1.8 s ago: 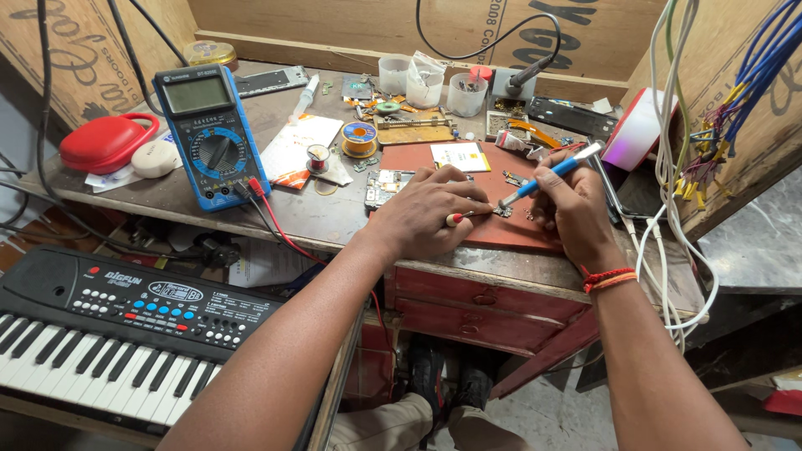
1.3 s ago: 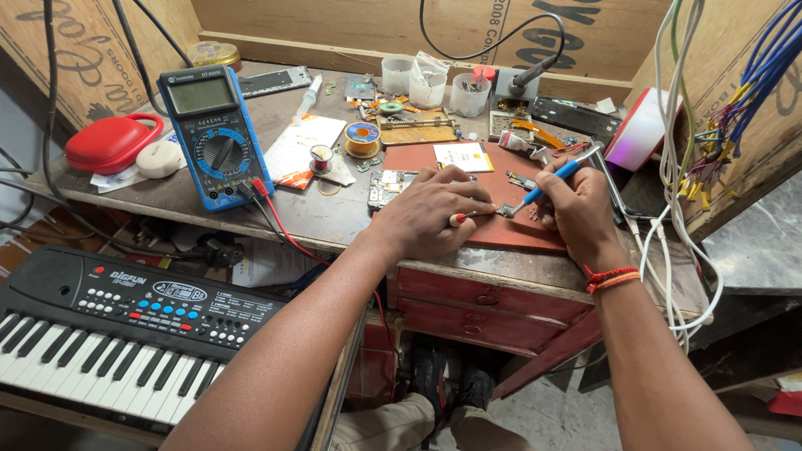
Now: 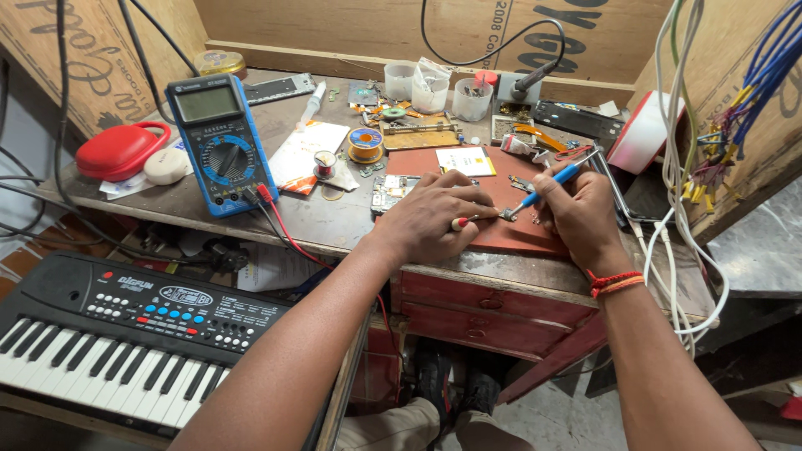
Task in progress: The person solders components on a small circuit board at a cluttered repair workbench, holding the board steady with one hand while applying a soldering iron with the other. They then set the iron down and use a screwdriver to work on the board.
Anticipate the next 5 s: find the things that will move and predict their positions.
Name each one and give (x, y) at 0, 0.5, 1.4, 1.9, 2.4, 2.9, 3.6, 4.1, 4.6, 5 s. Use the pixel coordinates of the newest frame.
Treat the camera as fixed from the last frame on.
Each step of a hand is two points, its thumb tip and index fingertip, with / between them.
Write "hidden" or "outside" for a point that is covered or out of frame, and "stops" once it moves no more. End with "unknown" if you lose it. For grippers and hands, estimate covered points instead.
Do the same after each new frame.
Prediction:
blue-handled double-ended brush tool: (554, 182) (556, 180) (544, 183) (542, 179) (539, 182) (563, 169) (562, 187) (547, 201) (568, 203) (563, 204)
left hand: (471, 229)/(492, 218) (471, 228)/(494, 217) (477, 226)/(486, 196) (471, 230)/(489, 193) (473, 229)/(489, 190) (472, 229)/(500, 215) (475, 230)/(496, 203) (475, 230)/(495, 208) stops
right hand: (538, 178)/(536, 189) (543, 171)/(539, 187) (519, 205)/(523, 184) (519, 199)/(521, 178) (517, 204)/(518, 180) (548, 163)/(537, 157) (545, 177)/(541, 172) (525, 192)/(520, 184) (554, 196)/(549, 199) (545, 199)/(541, 200)

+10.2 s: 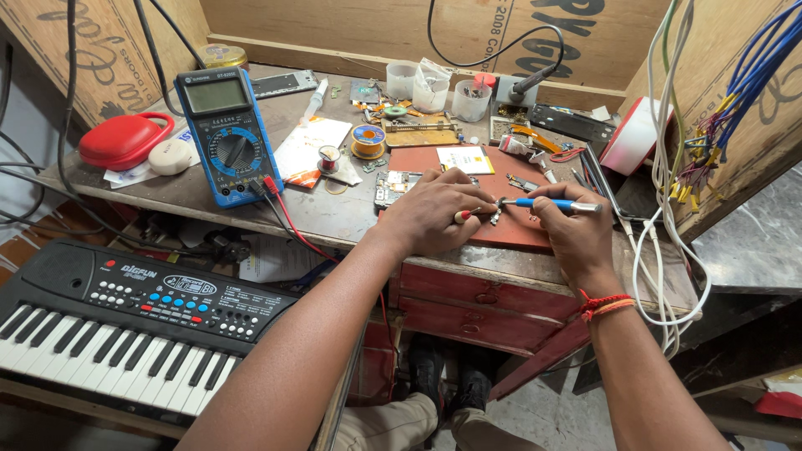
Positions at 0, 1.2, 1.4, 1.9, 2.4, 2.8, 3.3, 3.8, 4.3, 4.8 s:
blue-handled double-ended brush tool: (551, 204) (548, 210) (549, 212) (550, 205) (550, 202) (558, 193) (540, 200) (538, 194) (548, 192) (547, 193)
right hand: (534, 200)/(530, 198) (534, 213)/(526, 204) (534, 215)/(527, 206) (534, 206)/(529, 200) (535, 201)/(531, 194) (546, 181)/(534, 181) (519, 197)/(514, 190) (512, 210)/(516, 185) (519, 213)/(525, 186) (518, 214)/(524, 186)

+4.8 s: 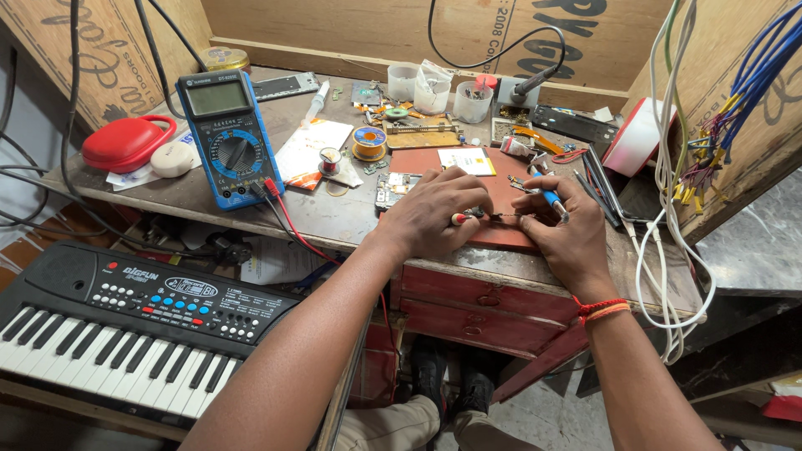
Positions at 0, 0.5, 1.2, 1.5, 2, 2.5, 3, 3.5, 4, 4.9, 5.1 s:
blue-handled double-ended brush tool: (549, 194) (553, 195) (551, 199) (573, 191) (571, 196) (571, 196) (566, 200) stops
right hand: (520, 215)/(526, 188) (529, 213)/(531, 189) (535, 199)/(526, 195) (556, 183)/(548, 177) (562, 184)/(554, 197) (561, 184)/(556, 194) (556, 186)/(548, 200) stops

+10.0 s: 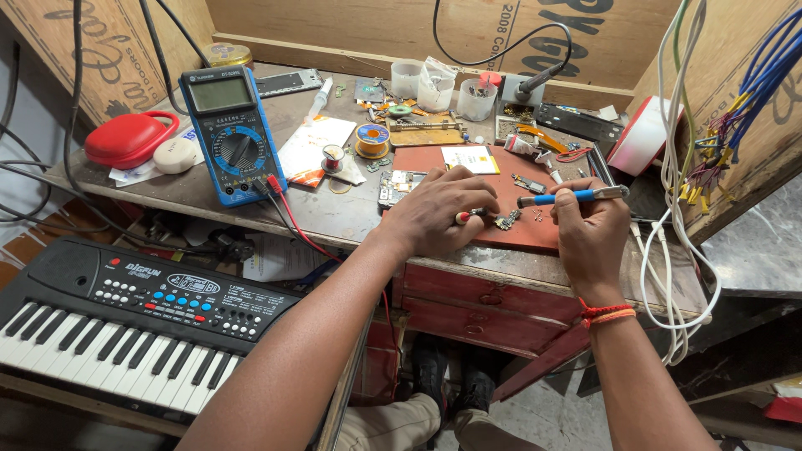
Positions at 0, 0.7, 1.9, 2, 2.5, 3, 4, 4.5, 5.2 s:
blue-handled double-ended brush tool: (573, 197) (566, 200) (560, 202) (561, 198) (558, 201) (559, 203) (553, 207) (556, 204) (570, 201)
right hand: (561, 188)/(554, 193) (553, 194)/(543, 197) (547, 195)/(540, 200) (549, 192)/(540, 199) (546, 191)/(538, 200) (547, 192)/(538, 198) (536, 202)/(530, 205) (540, 197)/(535, 202) (556, 191)/(550, 197)

